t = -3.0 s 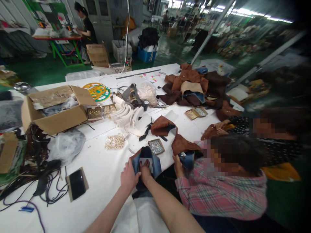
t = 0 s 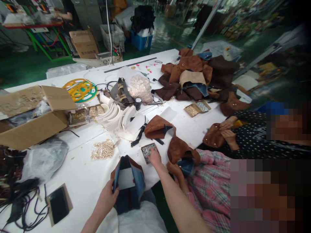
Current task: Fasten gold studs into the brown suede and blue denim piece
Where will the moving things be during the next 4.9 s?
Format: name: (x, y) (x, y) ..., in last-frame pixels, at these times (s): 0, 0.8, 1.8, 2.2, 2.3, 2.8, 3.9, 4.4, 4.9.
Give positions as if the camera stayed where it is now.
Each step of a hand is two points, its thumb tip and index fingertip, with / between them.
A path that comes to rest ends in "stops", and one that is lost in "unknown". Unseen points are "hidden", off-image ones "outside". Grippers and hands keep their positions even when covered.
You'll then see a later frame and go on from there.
right hand: (148, 156)/(150, 151) (150, 152)/(149, 151) (153, 156)/(153, 153) (152, 154)/(153, 153) (152, 153)/(153, 152) (157, 152)/(154, 152) (158, 152)/(154, 152) (154, 155)/(153, 154) (145, 165)/(143, 165)

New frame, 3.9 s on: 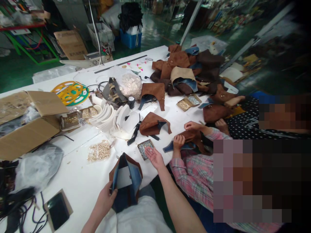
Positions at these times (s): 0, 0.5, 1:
right hand: (153, 148)/(150, 147) (149, 151)/(149, 149) (140, 160)/(139, 161)

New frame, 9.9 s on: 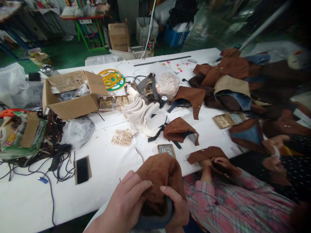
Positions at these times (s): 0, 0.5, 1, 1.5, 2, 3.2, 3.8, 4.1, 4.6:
brown suede and blue denim piece: (158, 189) (157, 197) (149, 178) (149, 171) (150, 169) (150, 171) (149, 176) (146, 178) (145, 181)
left hand: (142, 192)/(152, 187) (152, 183)/(155, 185) (150, 168)/(151, 164) (125, 138)/(126, 138) (129, 126)/(130, 126) (148, 161)/(148, 162) (144, 168)/(147, 168) (141, 168)/(146, 170) (143, 160)/(142, 167)
right hand: (163, 196)/(162, 189) (163, 186)/(158, 173) (154, 167)/(152, 162) (153, 165)/(151, 160) (150, 168)/(152, 160) (150, 170)/(149, 163) (147, 177)/(147, 169) (147, 177)/(145, 169) (152, 166)/(146, 162)

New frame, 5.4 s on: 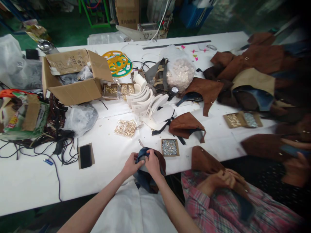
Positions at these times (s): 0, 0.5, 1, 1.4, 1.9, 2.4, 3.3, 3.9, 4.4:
left hand: (143, 162)/(138, 155) (134, 164)/(137, 161) (134, 162)/(135, 161) (134, 163)/(135, 162) (134, 163)/(135, 162) (137, 163)/(136, 162) (140, 155)/(143, 155) (139, 160)/(139, 153) (137, 160)/(136, 160)
right hand: (148, 157)/(147, 152) (144, 165)/(140, 162) (144, 161)/(142, 164) (143, 162)/(142, 162) (143, 165)/(141, 164) (144, 165)/(140, 164) (143, 160)/(141, 158) (143, 158)/(140, 150) (141, 155)/(139, 154)

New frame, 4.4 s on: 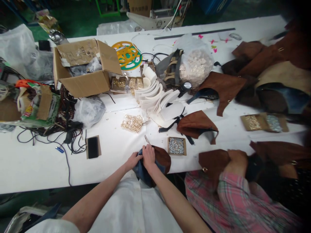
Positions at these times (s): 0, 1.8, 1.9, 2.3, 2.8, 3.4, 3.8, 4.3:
brown suede and blue denim piece: (153, 165) (149, 164) (148, 163) (146, 165) (147, 171) (150, 175) (151, 176) (147, 175)
left hand: (142, 156)/(141, 155) (140, 145)/(147, 153) (142, 146)/(147, 154) (145, 150)/(146, 155) (151, 158)/(154, 156) (154, 170)/(153, 169) (153, 174)/(160, 168) (133, 142)/(134, 143)
right hand: (146, 151)/(144, 150) (153, 149)/(153, 152) (153, 148)/(153, 152) (151, 149)/(152, 153) (158, 156)/(159, 151) (158, 163)/(156, 162) (158, 165)/(156, 167) (157, 168)/(155, 167)

